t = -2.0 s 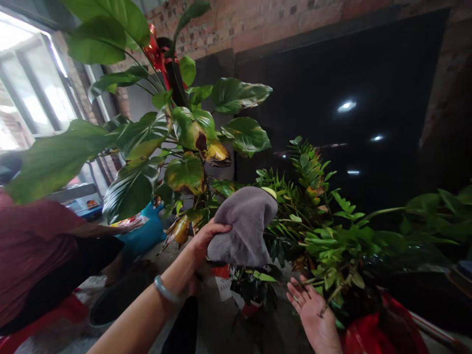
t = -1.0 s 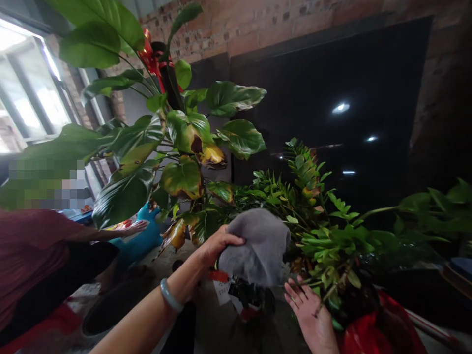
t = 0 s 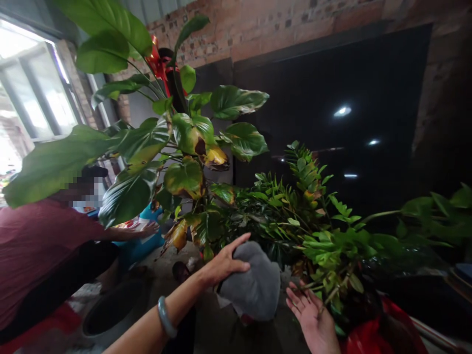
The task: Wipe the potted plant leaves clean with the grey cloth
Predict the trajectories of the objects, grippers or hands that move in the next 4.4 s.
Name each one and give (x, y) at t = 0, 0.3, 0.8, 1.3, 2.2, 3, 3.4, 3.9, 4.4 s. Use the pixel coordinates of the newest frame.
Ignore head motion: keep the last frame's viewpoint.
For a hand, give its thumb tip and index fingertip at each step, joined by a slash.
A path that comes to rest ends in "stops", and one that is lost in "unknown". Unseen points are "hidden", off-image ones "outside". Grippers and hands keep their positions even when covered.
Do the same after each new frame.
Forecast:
grey cloth with yellow underside: (253, 281) (256, 286) (265, 255) (271, 247) (262, 251) (245, 317) (240, 289) (237, 287) (221, 251)
left hand: (247, 270)/(252, 236) (248, 279)/(258, 264) (256, 256)/(260, 240) (261, 253)/(266, 237) (252, 251)/(257, 232) (237, 296)/(247, 280) (232, 283)/(239, 269) (223, 283)/(232, 270) (211, 257)/(214, 246)

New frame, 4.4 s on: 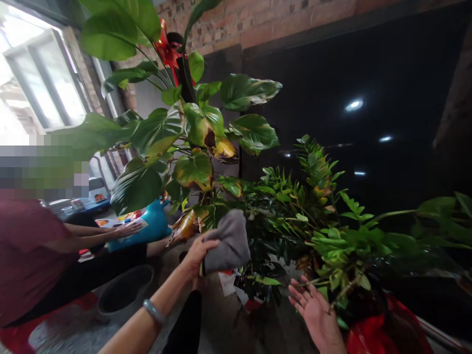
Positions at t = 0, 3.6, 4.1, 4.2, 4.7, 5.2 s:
grey cloth with yellow underside: (228, 243) (274, 264) (279, 278) (261, 332) (298, 327) (315, 340)
right hand: (311, 283)/(302, 279) (282, 267)/(284, 265) (289, 279)/(288, 275) (277, 309)/(277, 312) (309, 305)/(299, 302) (313, 342)/(319, 318)

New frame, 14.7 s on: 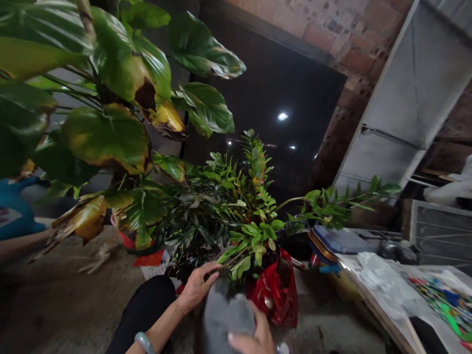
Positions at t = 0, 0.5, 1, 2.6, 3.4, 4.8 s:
grey cloth with yellow underside: (227, 318) (288, 249) (293, 254) (181, 276) (222, 274) (221, 276)
left hand: (219, 272)/(224, 268) (222, 275)/(228, 274) (184, 253)/(176, 240) (184, 256)/(179, 260) (187, 259)/(183, 266) (190, 261)/(193, 262)
right hand: (240, 329)/(244, 298) (278, 246)/(289, 240) (289, 260)/(301, 251) (187, 272)/(186, 247) (235, 259)/(232, 262) (214, 268)/(218, 262)

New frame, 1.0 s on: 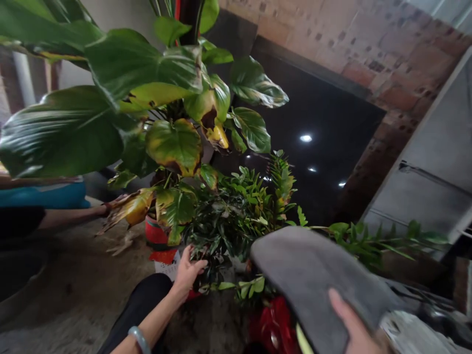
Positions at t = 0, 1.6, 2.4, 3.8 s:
grey cloth with yellow underside: (321, 287) (207, 279) (243, 289) (244, 290)
left hand: (205, 256)/(197, 242) (204, 259)/(199, 262) (206, 263)/(201, 270) (213, 267)/(213, 268)
right hand: (317, 293)/(329, 286) (213, 277)/(213, 252) (259, 276)/(252, 279) (241, 280)/(240, 275)

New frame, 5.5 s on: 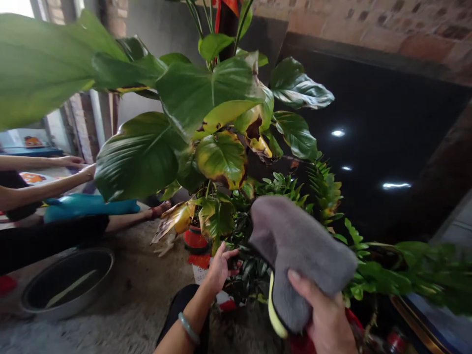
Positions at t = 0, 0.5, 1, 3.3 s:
grey cloth with yellow underside: (296, 258) (281, 283) (260, 311) (248, 342)
right hand: (287, 269)/(296, 251) (278, 287)/(286, 265) (266, 332)/(272, 301) (268, 342)/(256, 337)

